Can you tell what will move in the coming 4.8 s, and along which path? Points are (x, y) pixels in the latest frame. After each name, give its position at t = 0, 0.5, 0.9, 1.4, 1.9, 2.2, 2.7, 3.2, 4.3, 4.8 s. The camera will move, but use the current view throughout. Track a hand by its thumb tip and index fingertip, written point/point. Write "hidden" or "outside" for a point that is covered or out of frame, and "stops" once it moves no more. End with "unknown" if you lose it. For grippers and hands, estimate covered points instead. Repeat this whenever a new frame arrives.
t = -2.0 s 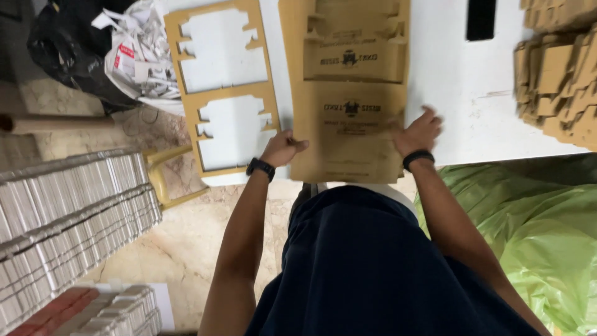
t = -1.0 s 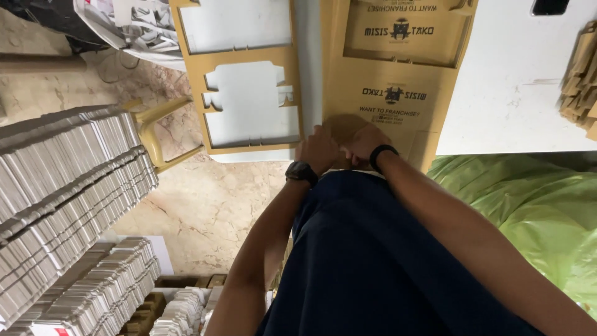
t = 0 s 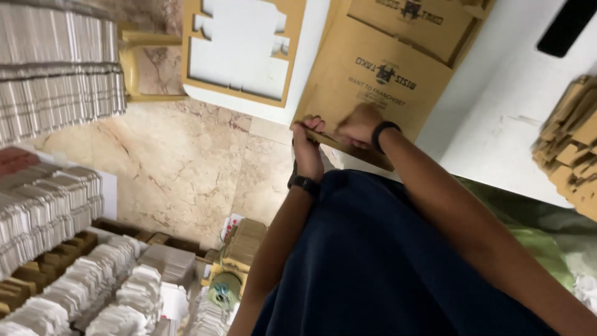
brown printed die-cut cardboard sheets: (388, 63) (385, 77) (388, 73) (386, 67) (394, 48) (394, 50) (405, 43) (405, 42) (403, 41) (400, 43)
left hand: (294, 123)/(311, 121) (319, 124)/(330, 138) (302, 117)/(313, 119) (389, 157)/(424, 112) (376, 78)/(373, 54) (336, 62)/(322, 42) (355, 45)/(334, 49) (353, 49)/(334, 53) (333, 64)/(326, 52) (332, 79)/(333, 61)
right hand: (338, 136)/(343, 143) (338, 134)/(350, 146) (356, 117)/(365, 131) (397, 158)/(387, 165) (399, 163)/(388, 172) (395, 161)/(389, 170) (366, 71)/(357, 90) (349, 64)/(350, 85) (343, 67)/(343, 74) (340, 80)/(343, 91)

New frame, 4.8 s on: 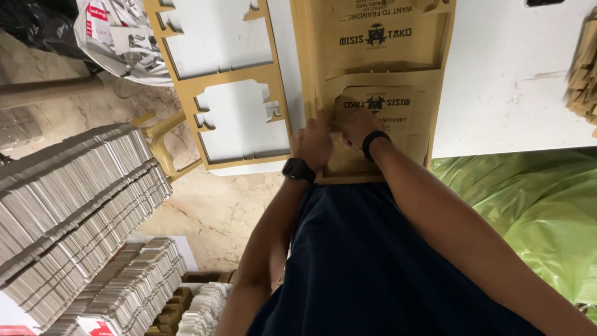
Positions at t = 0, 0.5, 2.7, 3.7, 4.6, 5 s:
left hand: (326, 133)/(321, 118) (334, 141)/(329, 126) (348, 129)/(328, 115) (323, 126)/(312, 112) (405, 111)/(357, 69) (409, 105)/(351, 66)
right hand: (334, 130)/(340, 139) (343, 132)/(353, 136) (352, 117)/(360, 130) (418, 108)/(438, 97) (416, 100)/(424, 96) (417, 105)/(424, 104)

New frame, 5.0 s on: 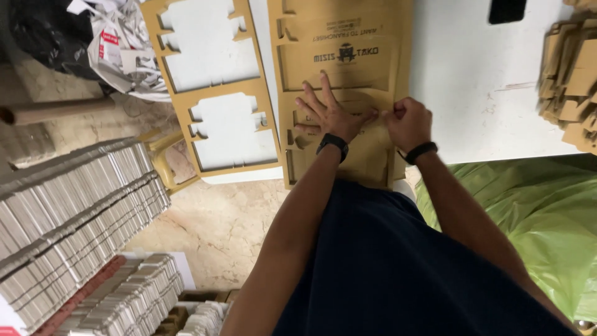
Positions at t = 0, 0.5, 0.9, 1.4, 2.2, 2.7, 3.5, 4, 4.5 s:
left hand: (376, 111)/(321, 76) (371, 110)/(318, 74) (372, 118)/(317, 75) (360, 113)/(313, 74) (372, 125)/(330, 79) (375, 132)/(331, 82) (379, 132)/(332, 83) (364, 136)/(333, 82) (340, 146)/(361, 103)
right hand: (387, 113)/(394, 112) (370, 106)/(390, 121) (372, 124)/(399, 125) (366, 121)/(399, 132) (384, 136)/(391, 130) (376, 143)/(387, 147) (374, 144)/(389, 146) (377, 145)/(382, 153) (377, 169)/(389, 165)

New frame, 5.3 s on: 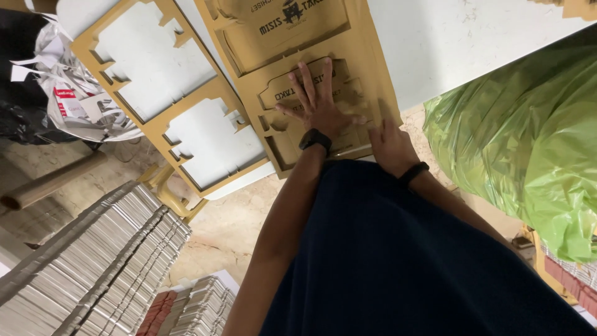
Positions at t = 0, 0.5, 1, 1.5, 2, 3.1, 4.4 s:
brown printed die-cut cardboard sheets: (300, 62) (301, 59) (304, 59) (307, 57) (303, 56) (298, 47) (298, 51)
left hand: (370, 116)/(327, 60) (354, 87)/(298, 56) (349, 89)/(299, 52) (334, 86)/(291, 55) (338, 78)/(291, 55) (340, 73)/(287, 55) (285, 80)/(242, 62)
right hand: (375, 129)/(380, 131) (366, 97)/(378, 96) (366, 81)/(362, 103) (352, 68)/(371, 64) (354, 56)/(357, 71) (357, 54)/(359, 63) (357, 48)/(354, 68)

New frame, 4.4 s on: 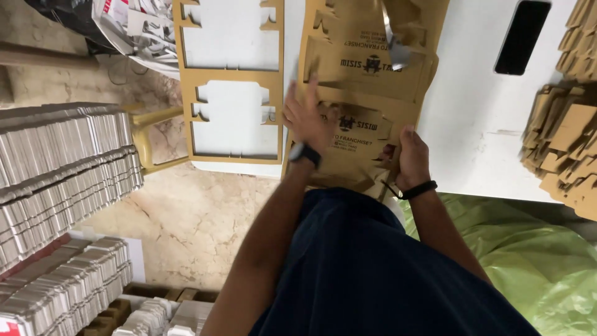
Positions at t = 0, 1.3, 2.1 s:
brown printed die-cut cardboard sheets: (364, 95) (355, 114) (338, 127)
left hand: (335, 108)/(316, 74) (309, 119)/(306, 96) (295, 139)/(288, 118)
right hand: (409, 121)/(396, 133) (385, 186)/(402, 165) (371, 190)/(396, 166)

